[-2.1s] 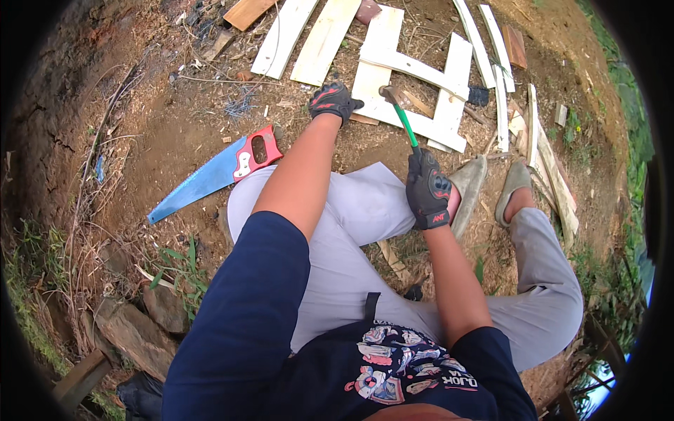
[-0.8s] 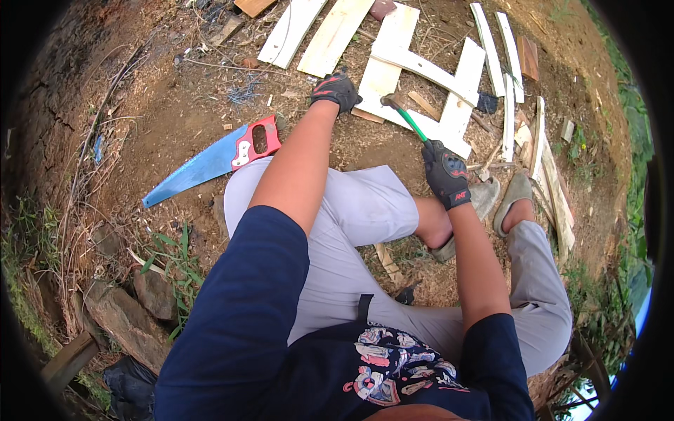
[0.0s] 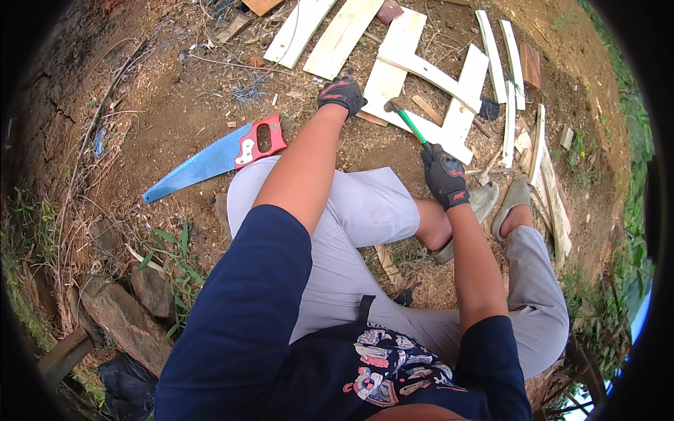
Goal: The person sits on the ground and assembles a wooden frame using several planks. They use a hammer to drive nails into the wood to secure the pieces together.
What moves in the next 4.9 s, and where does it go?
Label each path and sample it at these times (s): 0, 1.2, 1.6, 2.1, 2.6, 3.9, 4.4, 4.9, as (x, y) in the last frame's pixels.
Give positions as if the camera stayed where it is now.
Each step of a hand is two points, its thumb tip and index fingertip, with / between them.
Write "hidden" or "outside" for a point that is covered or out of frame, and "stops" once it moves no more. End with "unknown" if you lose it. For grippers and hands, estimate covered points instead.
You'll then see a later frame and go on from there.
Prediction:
claw hammer with green and black handle: (413, 126) (412, 129) (533, 202) (559, 192) (556, 219) (307, 48) (290, 47) (293, 49)
left hand: (361, 100)/(349, 95) (364, 102)/(350, 98) (382, 106)/(361, 95) (386, 104)/(365, 83) (375, 92)/(357, 73) (319, 43)/(325, 37) (292, 41)/(304, 36) (300, 42)/(306, 38)
right hand: (429, 152)/(432, 152) (432, 158)/(439, 157) (549, 219)/(552, 218) (573, 232)/(574, 231) (567, 247)/(563, 250) (463, 108)/(476, 93) (437, 115)/(468, 125) (437, 119)/(462, 125)

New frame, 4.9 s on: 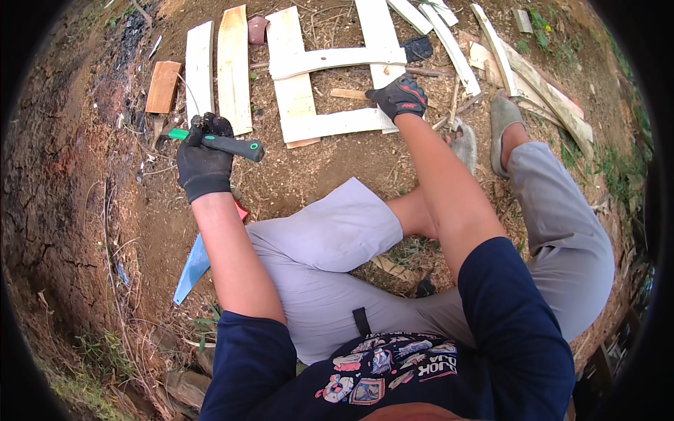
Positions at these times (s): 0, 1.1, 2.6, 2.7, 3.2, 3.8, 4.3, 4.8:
claw hammer with green and black handle: (195, 138) (204, 132) (206, 132) stops
wide pale wooden plank with a knot: (383, 65) (392, 66) stops
left hand: (196, 128)/(198, 121) (198, 125)/(204, 118) (204, 122)/(211, 113) (204, 123)/(211, 113) (209, 118)/(213, 112) stops
right hand: (371, 95)/(402, 81) (403, 90)/(407, 87) (403, 89)/(401, 78) (405, 88)/(403, 77) stops

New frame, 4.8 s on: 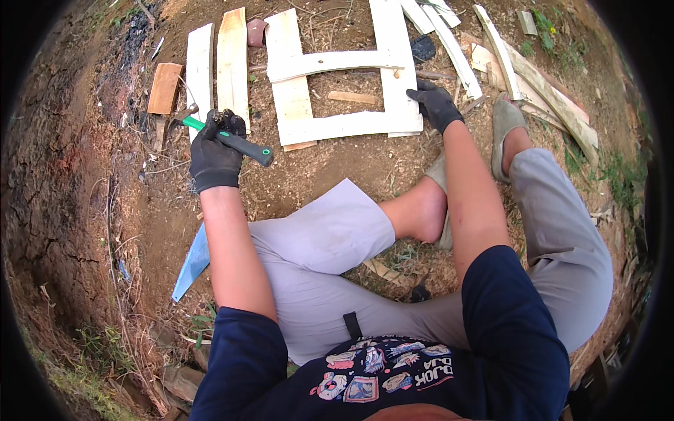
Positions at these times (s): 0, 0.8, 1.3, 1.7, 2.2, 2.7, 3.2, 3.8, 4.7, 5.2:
claw hammer with green and black handle: (209, 129) (212, 127) (207, 131) (243, 97) (498, 42) (565, 138) (555, 132) (549, 126) (553, 129) (558, 131)
left hand: (212, 122)/(215, 111) (212, 121)/(215, 111) (209, 120)/(214, 113) (235, 89)/(258, 79) (220, 143)/(216, 120) (193, 172)/(186, 163) (197, 179)/(191, 181) (213, 165)/(204, 161) (235, 167)/(221, 159) (227, 164)/(213, 162)
right hand: (410, 93)/(409, 82) (409, 92)/(408, 80) (414, 87)/(418, 80) (335, 95)/(348, 86) (536, 123)/(531, 85) (587, 159)/(582, 159) (584, 165)/(579, 159) (577, 158)/(568, 147) (581, 163)/(577, 157) (584, 162)/(579, 155)

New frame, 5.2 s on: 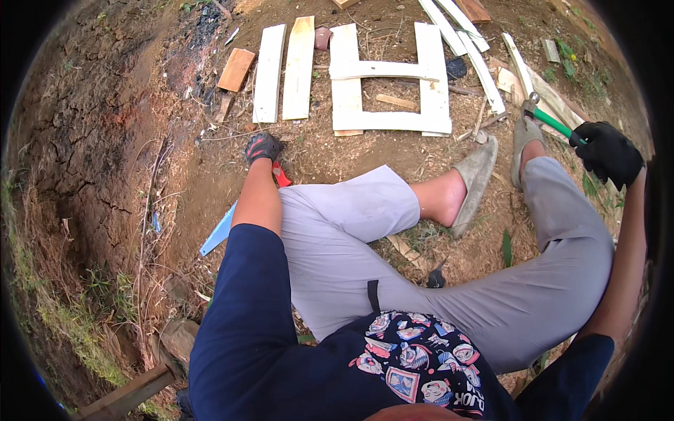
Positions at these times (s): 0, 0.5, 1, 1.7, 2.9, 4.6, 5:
claw hammer with green and black handle: (558, 126) (557, 126) (560, 129) (556, 127) (497, 163) (487, 152) (488, 151)
small metal nail: hidden hidden hidden (359, 63) hidden hidden (425, 130)
left hand: (281, 144)/(268, 141) (289, 140)/(276, 138) (281, 139)/(269, 139) (352, 67)/(348, 69) (421, 116)/(416, 116) (429, 115)/(428, 114) (430, 110)/(432, 113)
right hand: (583, 151)/(579, 147) (582, 153)/(581, 150) (576, 149)/(579, 151) (576, 149)/(575, 148) (502, 191)/(506, 189) (487, 177)/(493, 175) (488, 176)/(492, 175)

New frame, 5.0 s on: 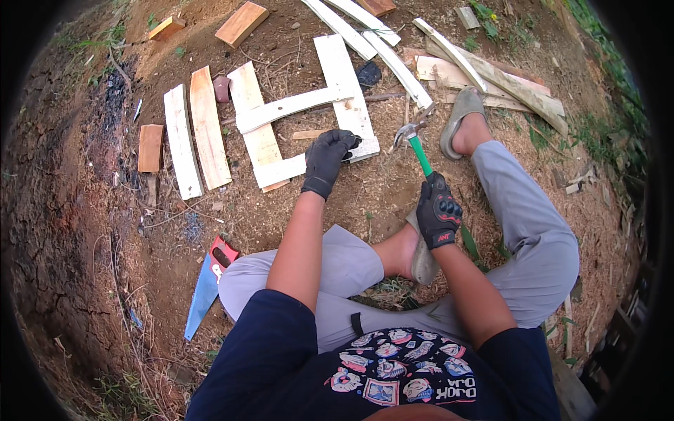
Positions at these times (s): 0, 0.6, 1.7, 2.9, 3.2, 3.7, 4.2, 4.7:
claw hammer with green and black handle: (421, 157) (422, 155) (420, 154) (392, 161) (389, 160) (390, 158) stops
small metal nail: (349, 159) hidden hidden (361, 148) stops
left hand: (349, 137)/(351, 138) (345, 142)/(342, 139) (348, 153)/(345, 148) (360, 150)/(356, 149) (360, 150)/(355, 150) (360, 150)/(354, 151) (358, 151)/(354, 150) (347, 150)/(350, 144)
right hand: (428, 184)/(432, 179) (427, 184)/(432, 178) (426, 182)/(431, 177) (409, 180)/(409, 169) (402, 176)/(405, 167) stops

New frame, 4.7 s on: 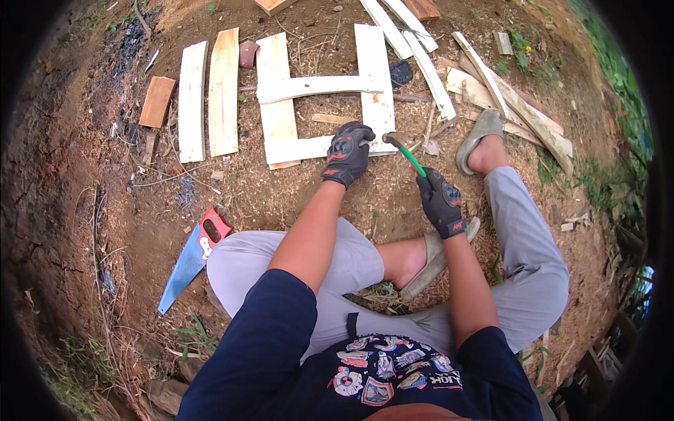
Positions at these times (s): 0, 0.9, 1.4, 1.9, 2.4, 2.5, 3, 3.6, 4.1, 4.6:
claw hammer with green and black handle: (412, 160) (415, 160) (404, 168) (408, 167) (405, 168) (405, 170) (403, 168) (400, 171) (409, 167) (421, 168)
left hand: (366, 143)/(370, 138) (361, 143)/(344, 130) (361, 143)/(345, 131) (376, 152)/(344, 130) (376, 148)/(342, 127) (377, 149)/(344, 129) (376, 149)/(345, 129) (360, 142)/(346, 128) (360, 142)/(347, 129) unknown
right hand: (421, 179)/(423, 173) (421, 179)/(423, 170) (414, 185)/(416, 181) (416, 186)/(418, 183) (413, 185)/(415, 180) (413, 187)/(415, 182) (411, 186)/(414, 185) (410, 187)/(412, 184) (411, 186)/(413, 185) (413, 183)/(416, 179)

